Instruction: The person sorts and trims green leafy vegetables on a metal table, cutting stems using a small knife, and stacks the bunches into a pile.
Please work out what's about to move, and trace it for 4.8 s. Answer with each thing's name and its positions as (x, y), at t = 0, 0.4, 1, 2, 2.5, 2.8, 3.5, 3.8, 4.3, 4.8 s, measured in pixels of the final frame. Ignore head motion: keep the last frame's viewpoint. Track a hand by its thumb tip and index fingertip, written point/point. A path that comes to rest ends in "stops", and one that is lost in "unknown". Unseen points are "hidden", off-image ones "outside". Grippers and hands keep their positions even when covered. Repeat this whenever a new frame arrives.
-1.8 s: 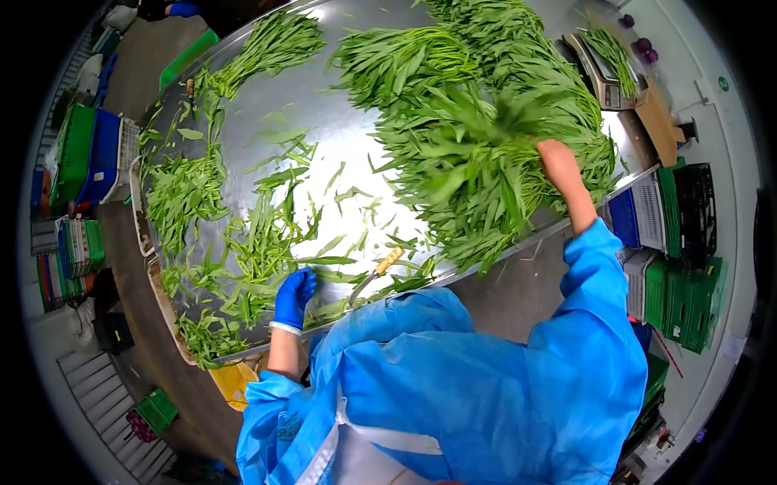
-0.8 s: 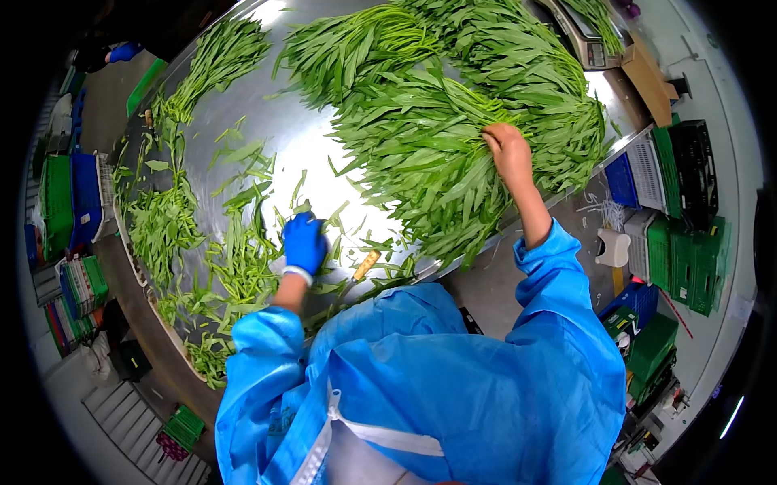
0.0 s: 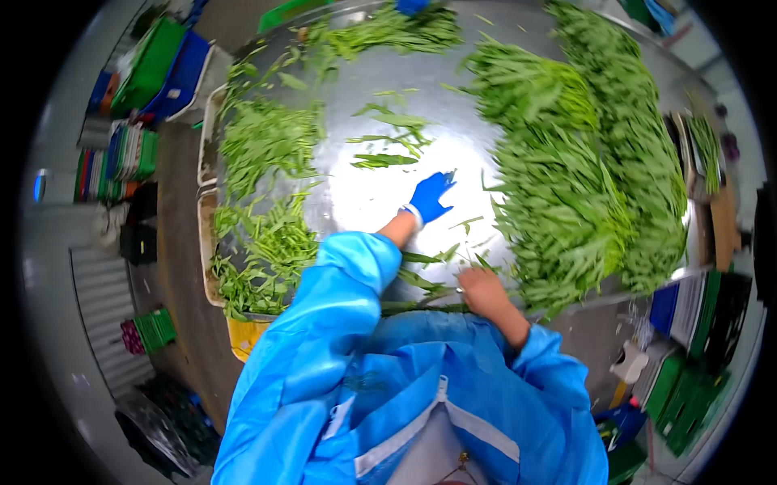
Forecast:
small curved knife with wooden handle: (456, 291) (445, 273) (401, 256) (401, 256) (401, 256) (401, 256) (401, 256) (403, 196) (275, 215) (299, 268)
large bunch of long-stemmed greens: (270, 142) (270, 142) (259, 142) (284, 169) (266, 210) (267, 239) (261, 266) (264, 268) (299, 289) (310, 290)
heap of leaf and stem scraps: (277, 242) (269, 241) (232, 264) stops
left hand: (450, 209)/(454, 183) (323, 258)/(328, 240) (274, 173)/(279, 168) (287, 198)/(301, 192) (271, 241)/(277, 216) (243, 236)/(234, 199) (203, 257)/(214, 208) (207, 261)/(211, 220) (275, 282)/(290, 254) (293, 269)/(306, 253)
right hand: (468, 291)/(464, 283) (460, 285)/(463, 272) (276, 133)/(270, 114) (284, 222)/(295, 196) (284, 259)/(283, 218) (352, 238)/(351, 215) (351, 294)/(346, 276) (333, 238)/(343, 232) (261, 260)/(277, 250) (321, 275)/(311, 265)

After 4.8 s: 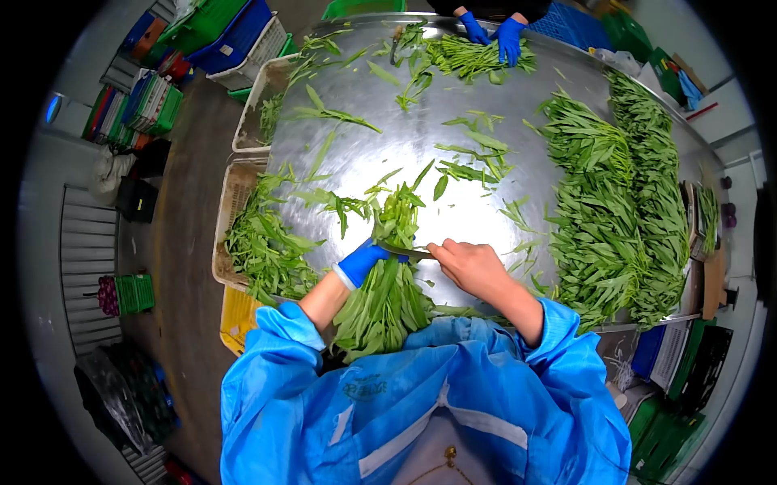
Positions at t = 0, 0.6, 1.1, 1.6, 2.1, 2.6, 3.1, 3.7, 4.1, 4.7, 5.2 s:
small curved knife with wooden handle: (410, 252) (449, 248) (501, 266) stops
large bunch of long-stemmed greens: (386, 281) (389, 273) (402, 204) (452, 286) (437, 281) (420, 253) (431, 245) (428, 253) (428, 249) (436, 271) (441, 270)
left hand: (395, 254)/(407, 241) (400, 255)/(407, 237) (381, 183)/(359, 162) (424, 258)/(423, 227) (411, 244)/(416, 235) (391, 248)/(401, 230) (352, 222)/(359, 215) (397, 241)/(404, 225) (364, 214)/(371, 213) (394, 253)/(401, 249) (367, 232)/(370, 216)
right hand: (446, 262)/(438, 251) (459, 260)/(461, 254) (516, 248)/(511, 232) (488, 262)/(461, 275) (450, 324)/(445, 285) (449, 316)/(452, 266) (479, 284)/(476, 245) (485, 277)/(471, 232) (489, 287)/(481, 235) (481, 300)/(482, 259) (502, 309)/(504, 262)

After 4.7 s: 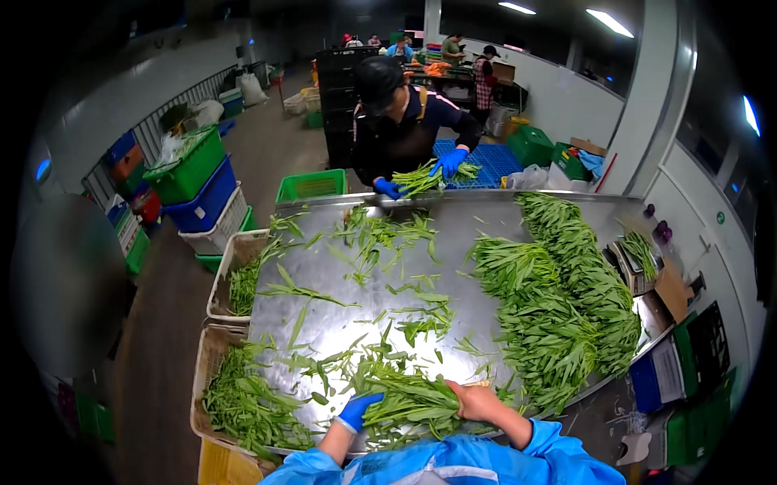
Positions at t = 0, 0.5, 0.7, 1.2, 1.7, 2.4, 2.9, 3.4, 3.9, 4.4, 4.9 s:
large bunch of long-stemmed greens: (415, 399) (419, 398) (462, 388) (438, 408) (446, 405) (541, 294) (576, 279) (578, 220) (582, 229) (511, 306) outside
left hand: (378, 394)/(383, 391) (351, 384)/(351, 371) (310, 387)/(311, 380) (373, 379)/(378, 373) (355, 405)/(343, 398) (223, 326)/(238, 309) (179, 334)/(196, 313) (270, 185)/(285, 189) (322, 194)/(318, 215) (232, 365)/(244, 365) outside
right hand: (457, 409)/(448, 379) (476, 407)/(465, 375) (500, 396)/(487, 367) (492, 404)/(472, 380) (486, 402)/(470, 381) (561, 327)/(552, 307) (592, 304)/(585, 296) (591, 234)/(583, 232) (594, 246)/(586, 238) (553, 322)/(529, 300) (259, 478)/(224, 463)

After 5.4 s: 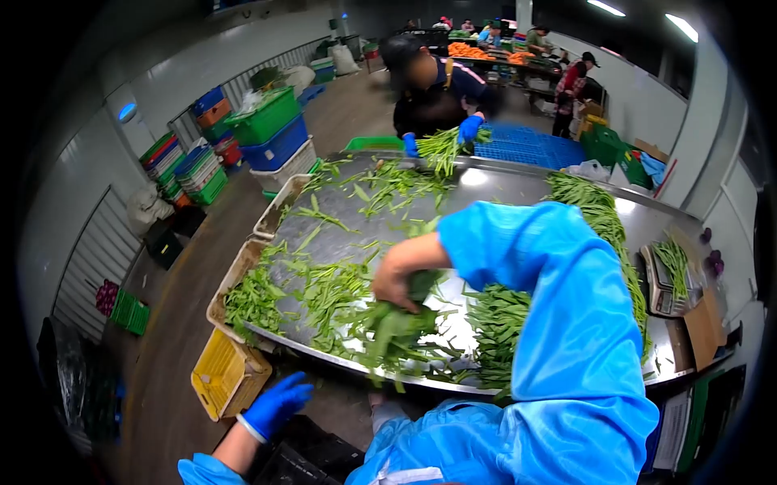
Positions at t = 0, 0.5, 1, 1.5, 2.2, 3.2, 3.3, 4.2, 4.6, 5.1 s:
large bunch of long-stemmed greens: (398, 318) (490, 330) (471, 342) (466, 345) (434, 331) (422, 313) (420, 313) (404, 314) stops
left hand: (296, 391)/(300, 376) (326, 394)/(334, 388) (360, 372)/(365, 372) (356, 370)/(360, 372) (335, 354)/(337, 357) (331, 336)/(330, 338) (341, 326)/(344, 327) (376, 314)/(381, 311) (372, 316)/(376, 312) (368, 328)/(374, 322)
right hand: (420, 312)/(407, 307) (518, 342)/(505, 307) (486, 369)/(481, 344) (480, 369)/(473, 346) (439, 357)/(439, 334) (423, 341)/(430, 321) (422, 342)/(429, 323) (414, 335)/(419, 305) (414, 335)/(425, 301) (414, 338)/(424, 302)

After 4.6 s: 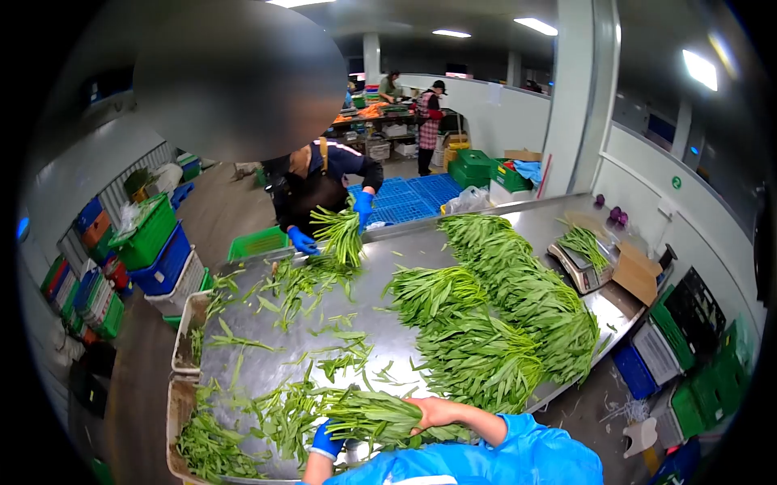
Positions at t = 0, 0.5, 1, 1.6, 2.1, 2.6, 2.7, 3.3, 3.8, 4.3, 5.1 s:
large bunch of long-stemmed greens: (386, 416) (382, 420) (384, 421) (392, 420) (379, 432) (374, 433) (369, 435) (321, 416) (332, 413) (337, 405) (340, 419)
left hand: (347, 430)/(349, 424) (349, 441)/(352, 434) (351, 446)/(352, 438) (296, 433)/(296, 425) (320, 433)/(331, 432) (310, 424)/(317, 419) (301, 418)/(307, 412) (284, 411)/(281, 396) (304, 403)/(304, 390) (287, 400)/(284, 385) (300, 411)/(303, 395)
right hand: (410, 435)/(399, 401) (409, 437)/(397, 401) (413, 439)/(400, 413) (419, 436)/(407, 412) (403, 448)/(386, 416) (396, 446)/(379, 413) (389, 446)/(372, 413) (364, 433)/(351, 400) (368, 425)/(358, 392) (375, 415)/(358, 385) (374, 428)/(360, 397)

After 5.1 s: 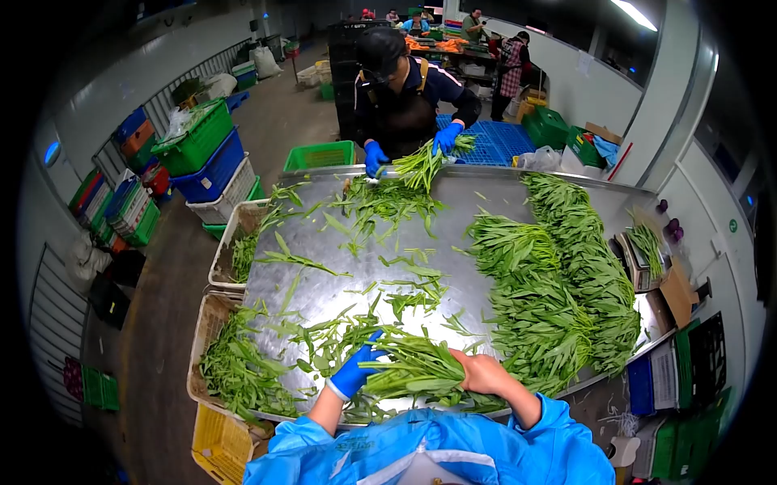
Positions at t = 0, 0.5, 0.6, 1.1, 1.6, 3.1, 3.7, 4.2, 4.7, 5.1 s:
large bunch of long-stemmed greens: (425, 371) (429, 384) (427, 387) (431, 381) (422, 363) (422, 349) (410, 367) (411, 362) (412, 363) (422, 371)
left hand: (380, 357)/(383, 338) (388, 369)/(393, 362) (394, 375)/(399, 365) (369, 355)/(370, 353) (359, 342)/(365, 336) (368, 338)/(370, 333) (344, 333)/(348, 330) (381, 344)/(382, 334) (331, 328)/(324, 311) (408, 350)/(412, 341)
right hand: (461, 386)/(452, 350) (464, 395)/(449, 362) (463, 397)/(448, 364) (470, 395)/(456, 362) (461, 377)/(449, 345) (466, 370)/(458, 335) (467, 363)/(437, 345) (461, 357)/(430, 342) (467, 358)/(432, 351) (463, 364)/(430, 353)

